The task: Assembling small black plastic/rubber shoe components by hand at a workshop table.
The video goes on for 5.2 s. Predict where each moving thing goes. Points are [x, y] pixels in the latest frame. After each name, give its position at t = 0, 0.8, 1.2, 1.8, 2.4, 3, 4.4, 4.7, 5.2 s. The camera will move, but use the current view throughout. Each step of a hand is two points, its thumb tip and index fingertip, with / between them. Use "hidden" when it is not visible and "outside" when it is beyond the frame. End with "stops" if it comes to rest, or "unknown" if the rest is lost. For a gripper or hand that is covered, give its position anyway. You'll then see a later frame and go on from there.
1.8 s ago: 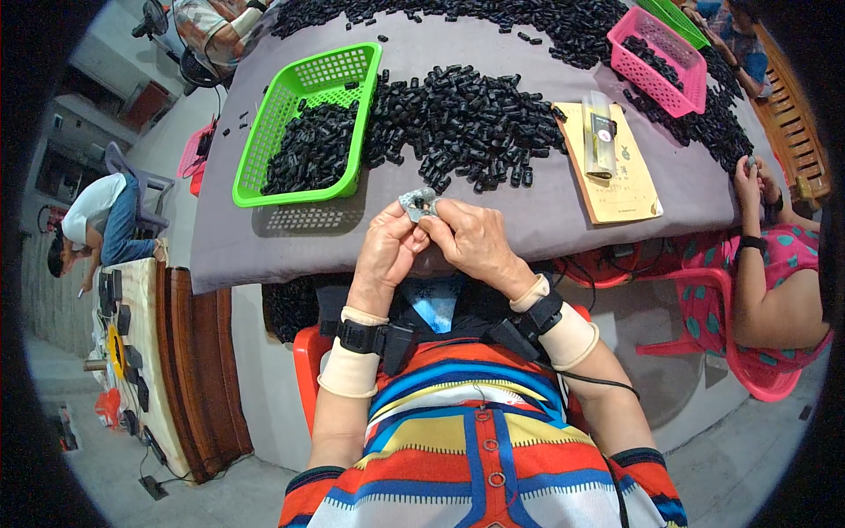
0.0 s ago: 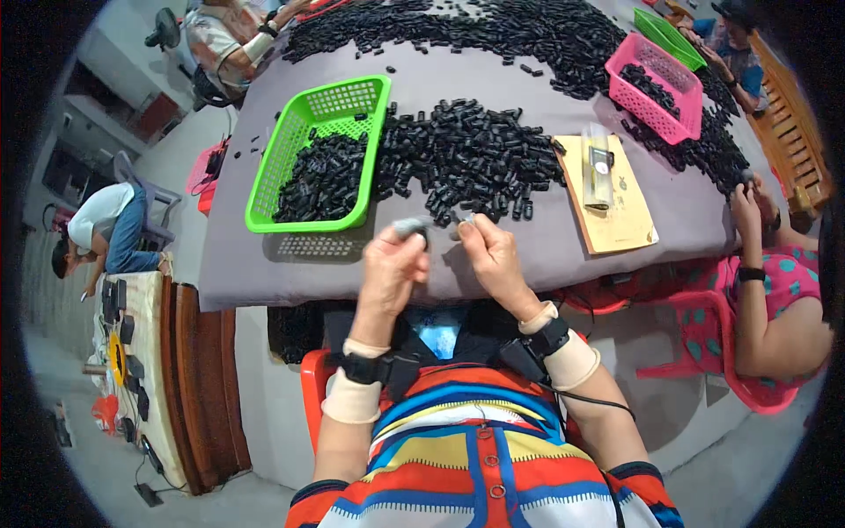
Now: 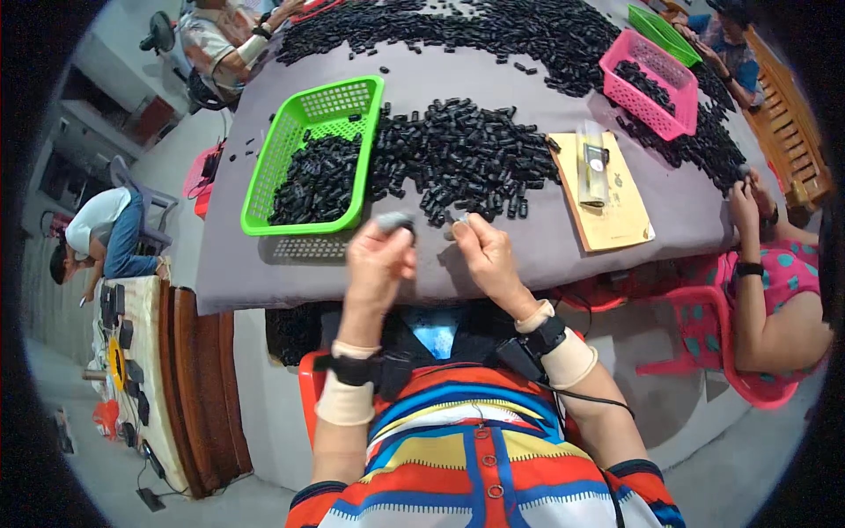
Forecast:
small trimming knife: [456, 220] [454, 215] [456, 214] [458, 212] [426, 245] [423, 244] hidden [420, 239] [419, 246]
small black plastic part: hidden [432, 212] [432, 219] [433, 231] [419, 233] stops
left hand: [402, 229]/[404, 213] [437, 218]/[435, 209] [437, 229]/[437, 219] [435, 236]/[438, 226] [411, 235]/[417, 219] [412, 237]/[419, 221] [414, 236]/[421, 225] stops
right hand: [456, 224]/[468, 240] [464, 206]/[456, 229] [460, 206]/[452, 226] [466, 206]/[463, 232] [434, 248]/[448, 252] [430, 250]/[446, 252] unknown

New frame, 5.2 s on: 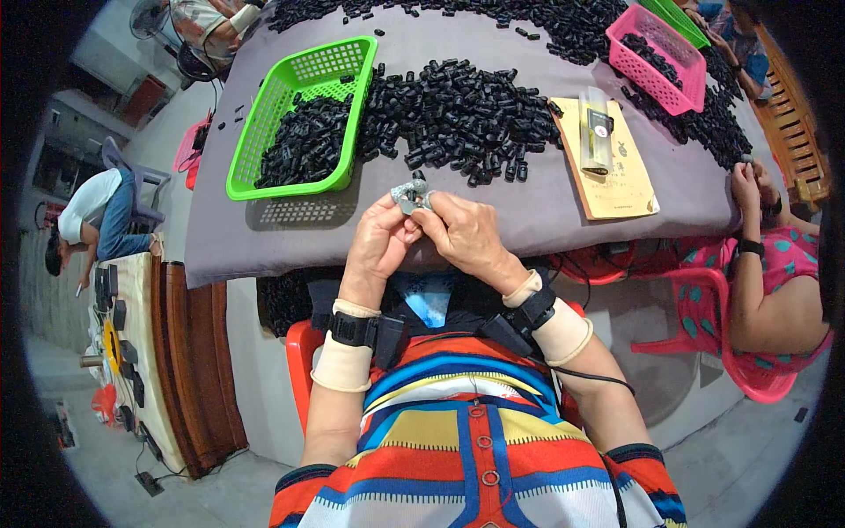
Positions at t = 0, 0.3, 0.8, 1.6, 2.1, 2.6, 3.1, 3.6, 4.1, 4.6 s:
small trimming knife: [413, 209] [413, 206] [446, 187] [450, 177] [450, 179] [447, 179] [443, 181] [428, 197] [454, 189] [450, 189]
small black plastic part: hidden hidden hidden [421, 171] [434, 194] [422, 195] [421, 197] [415, 194] [422, 198] [426, 199]
left hand: [406, 202]/[415, 189] [407, 202]/[415, 189] [409, 197]/[415, 184] [428, 178]/[412, 167] [430, 190]/[432, 185] [414, 191]/[420, 179] [416, 196]/[419, 186] [407, 194]/[413, 178] [414, 196]/[421, 182] [420, 201]/[426, 187]
right hand: [419, 213]/[437, 216] [418, 211]/[435, 214] [446, 192]/[460, 206] [453, 181]/[459, 200] [454, 181]/[460, 201] [451, 181]/[455, 200] [448, 186]/[457, 203] [435, 202]/[450, 210] [441, 196]/[460, 202] [436, 197]/[454, 198]

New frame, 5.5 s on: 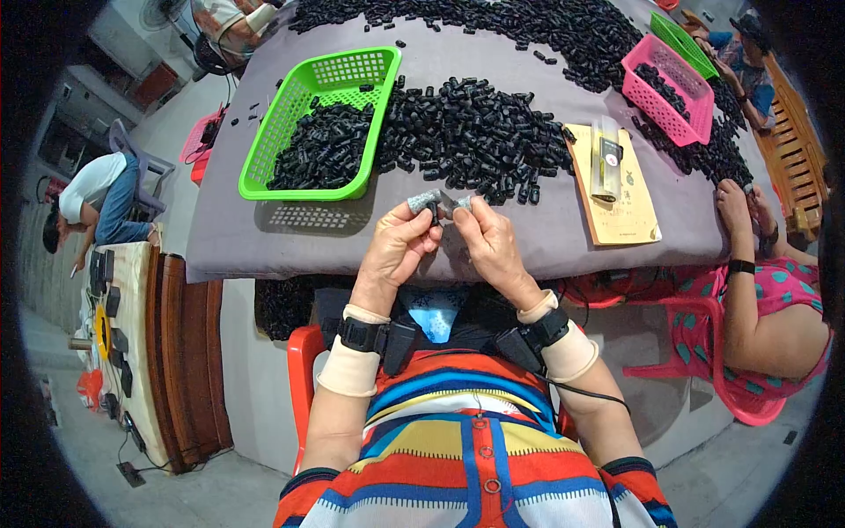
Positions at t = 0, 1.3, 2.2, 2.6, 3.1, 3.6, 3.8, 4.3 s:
small trimming knife: [453, 207] [435, 219] [434, 219] [444, 213] [461, 200] stops
small black plastic part: hidden hidden hidden hidden hidden [438, 174] [437, 174] [436, 206]
left hand: [427, 215]/[434, 201] [424, 211]/[432, 198] [427, 215]/[433, 200] [427, 209]/[434, 202] [332, 133]/[323, 117] [435, 175]/[436, 159] [436, 177]/[434, 159] [430, 206]/[437, 190]
right hand: [457, 214]/[471, 225] [441, 226]/[454, 231] [440, 225]/[457, 232] [447, 221]/[463, 229] [464, 206]/[473, 223] stops

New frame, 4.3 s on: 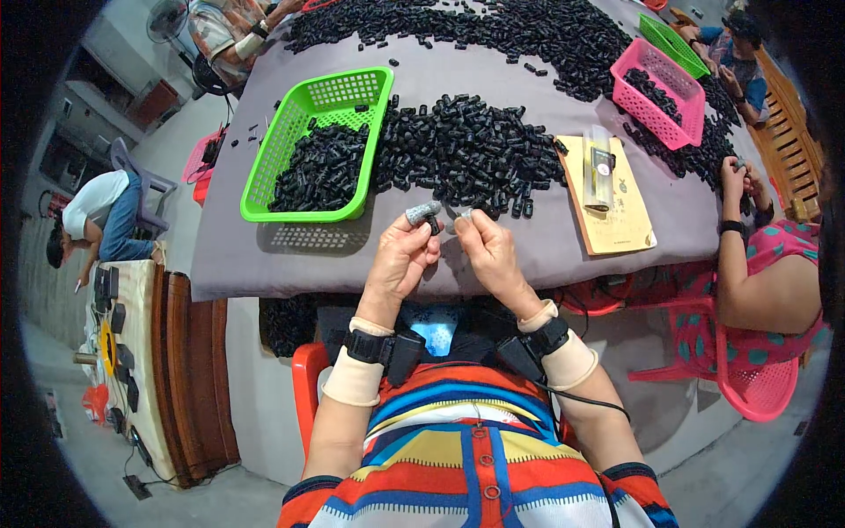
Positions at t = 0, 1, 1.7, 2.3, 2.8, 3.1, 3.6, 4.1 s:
small trimming knife: [456, 218] [432, 236] [429, 235] stops
right hand: [461, 221]/[469, 239] [438, 245]/[454, 248] [435, 243]/[449, 246] [431, 243]/[447, 244] stops

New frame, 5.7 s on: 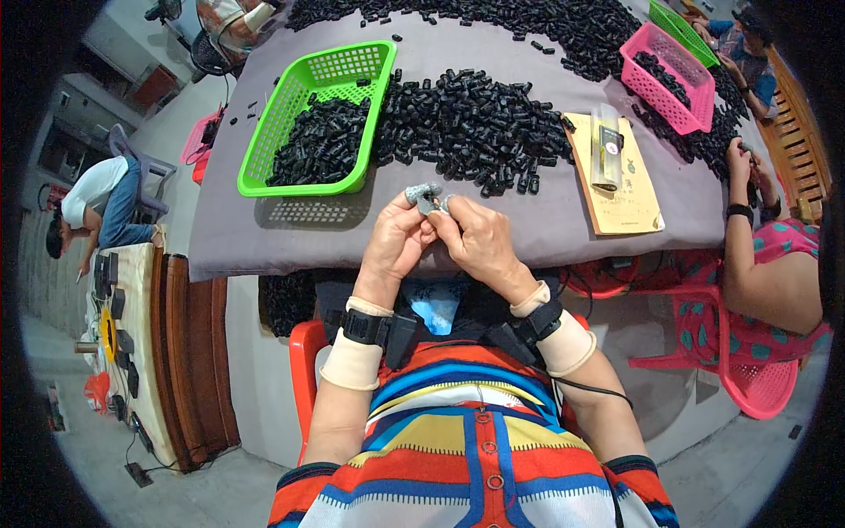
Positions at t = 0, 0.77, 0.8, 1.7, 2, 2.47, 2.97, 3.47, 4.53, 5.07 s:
small trimming knife: [430, 207] [450, 197] [460, 202] [463, 203] [465, 202] [466, 203] [461, 202] [440, 211] [460, 194] [469, 185]
small black plastic part: [428, 198] [433, 205] [435, 206] [445, 208] [446, 212] [446, 209] [433, 205] [429, 199] hidden hidden
left hand: [425, 203]/[431, 189] [425, 202]/[431, 193] [427, 202]/[433, 192] [435, 202]/[441, 195] [433, 200]/[439, 194] [435, 214]/[438, 197] [424, 197]/[430, 194] [422, 200]/[430, 185] [339, 132]/[337, 121] [441, 160]/[440, 146]
right hand: [436, 215]/[452, 219] [449, 207]/[465, 214] [449, 207]/[466, 214] [452, 217]/[461, 210] [452, 218]/[462, 208] [453, 217]/[466, 209] [451, 210]/[465, 214] [447, 219]/[460, 221] [463, 202]/[478, 217] [474, 192]/[481, 209]

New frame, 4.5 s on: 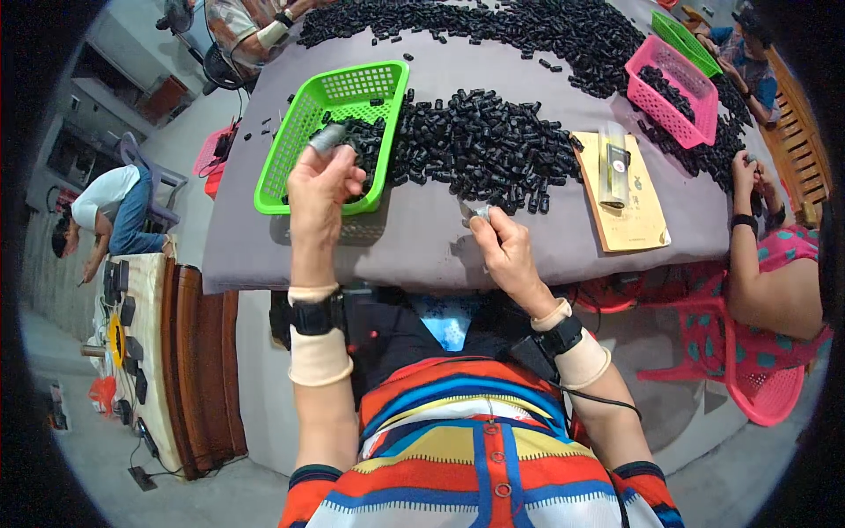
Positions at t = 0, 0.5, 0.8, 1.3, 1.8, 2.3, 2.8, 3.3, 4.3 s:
small trimming knife: [473, 214] [481, 206] [477, 208] [486, 215] [494, 211] [482, 205] [452, 231] stops
small black plastic part: hidden [456, 182] [462, 188] [456, 221] [467, 220] [449, 222] stops
left hand: [356, 153]/[354, 142] [454, 180]/[453, 166] [459, 190]/[461, 176] [461, 231]/[462, 214] [465, 226]/[468, 215] [441, 217]/[448, 209] [440, 223]/[448, 208] stops
right hand: [476, 222]/[490, 236] [486, 212]/[493, 229] [482, 214]/[490, 229] [472, 218]/[490, 227] [477, 216]/[485, 224] [478, 216]/[486, 228] [460, 237]/[474, 242] stops

